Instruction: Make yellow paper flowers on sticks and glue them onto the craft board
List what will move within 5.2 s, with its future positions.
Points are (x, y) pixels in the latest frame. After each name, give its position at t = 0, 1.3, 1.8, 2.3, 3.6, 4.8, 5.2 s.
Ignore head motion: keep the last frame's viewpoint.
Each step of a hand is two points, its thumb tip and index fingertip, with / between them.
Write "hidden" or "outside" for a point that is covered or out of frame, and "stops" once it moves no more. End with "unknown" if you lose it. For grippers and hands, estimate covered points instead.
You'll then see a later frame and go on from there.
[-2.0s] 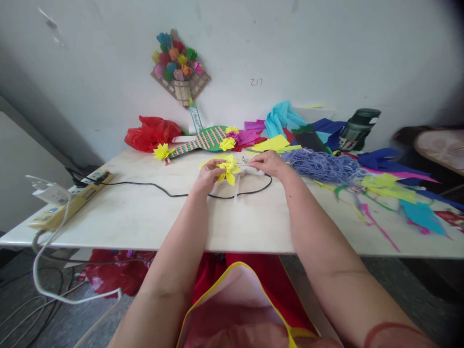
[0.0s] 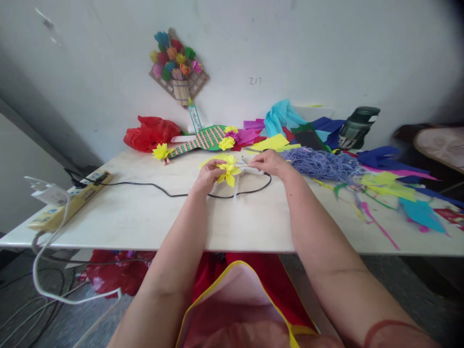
thin wooden stick: (260, 159) (264, 160) (264, 160) (263, 159) (241, 154) stops
left hand: (226, 171)/(225, 164) (229, 173)/(227, 165) (229, 174)/(228, 166) (227, 171)/(225, 164) (224, 166)/(220, 156) (226, 166)/(223, 164) (228, 169)/(227, 160)

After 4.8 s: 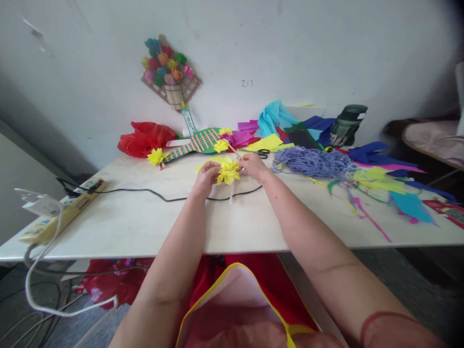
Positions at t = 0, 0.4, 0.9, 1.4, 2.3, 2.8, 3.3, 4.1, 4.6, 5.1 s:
thin wooden stick: (236, 154) (237, 154) (236, 151) (236, 154) hidden hidden hidden (233, 155) (235, 149) (238, 144)
left hand: (221, 169)/(217, 166) (223, 171)/(222, 163) (219, 172)/(224, 164) (226, 174)/(226, 163) (222, 170)/(220, 162) (224, 171)/(221, 163) (224, 170)/(222, 162) (221, 169)/(218, 159) (221, 166)/(215, 156) (225, 169)/(221, 159)
right hand: (238, 165)/(238, 165) (238, 165)/(239, 166) (238, 163)/(238, 163) (236, 163)/(234, 163) (230, 174)/(226, 169) (230, 174)/(227, 171) (232, 174)/(227, 172) (238, 159)/(237, 161) (234, 162)/(232, 161) (237, 159)/(236, 159)

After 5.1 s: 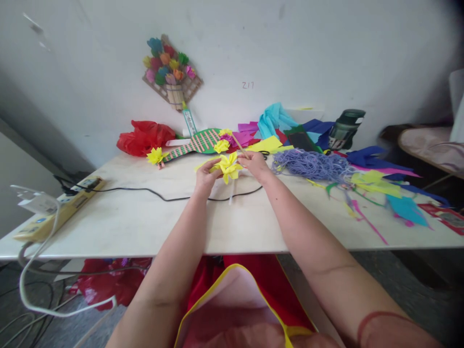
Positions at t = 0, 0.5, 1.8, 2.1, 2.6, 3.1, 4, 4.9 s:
thin wooden stick: (239, 145) (238, 152) (249, 160) (251, 159) (251, 160) (251, 160) (256, 166) (259, 165)
right hand: (238, 160)/(236, 160) (239, 149)/(241, 160) (241, 162)/(248, 166) (240, 163)/(247, 167) (239, 162)/(247, 168) (240, 162)/(248, 169) (233, 164)/(229, 162) (235, 164)/(229, 159)

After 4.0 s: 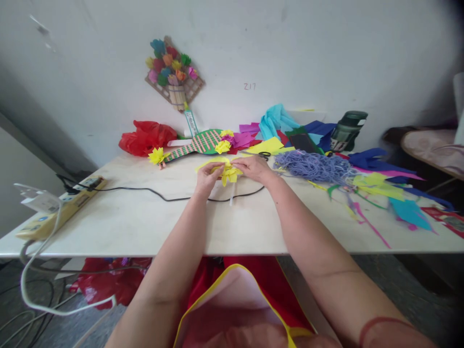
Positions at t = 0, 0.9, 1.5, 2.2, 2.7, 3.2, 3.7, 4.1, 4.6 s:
thin wooden stick: (257, 167) (260, 166) (259, 167) (267, 163) (246, 153) (243, 151) (240, 152) (238, 162) (237, 163)
right hand: (234, 165)/(230, 162) (236, 165)/(230, 160) (236, 166)/(229, 163) (239, 165)/(235, 163) (243, 158)/(243, 160) (242, 160)/(244, 165) (241, 160)/(245, 166) (235, 164)/(239, 169) (234, 165)/(241, 170)

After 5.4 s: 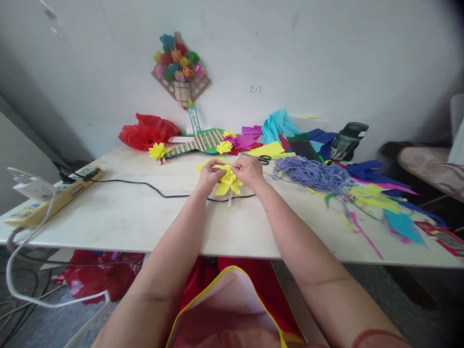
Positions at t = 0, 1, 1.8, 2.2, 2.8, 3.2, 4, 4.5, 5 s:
thin wooden stick: (233, 165) (236, 161) (240, 164) (237, 167) (231, 170) (232, 169) (239, 169) stops
left hand: (227, 171)/(224, 166) (228, 172)/(224, 174) (228, 174)/(225, 175) (228, 175)/(226, 176) (229, 176)/(229, 175) (229, 176)/(227, 175) stops
right hand: (232, 167)/(235, 173) (232, 168)/(232, 171) (236, 163)/(234, 167) (234, 166)/(230, 160) (233, 170)/(229, 167) stops

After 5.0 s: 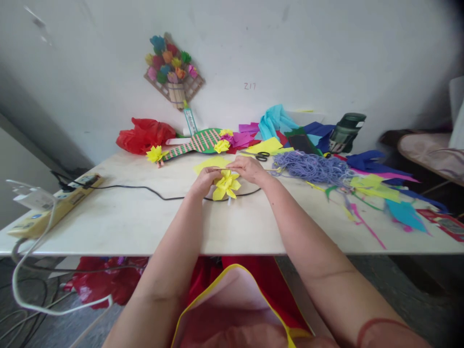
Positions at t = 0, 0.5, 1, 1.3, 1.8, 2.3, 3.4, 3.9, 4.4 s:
left hand: (222, 177)/(223, 177) (221, 173)/(221, 174) (223, 171)/(221, 176) (225, 172)/(222, 177) (226, 173)/(227, 177) (224, 173)/(225, 176) (226, 174)/(225, 178) (227, 168)/(222, 175) (229, 168)/(221, 175)

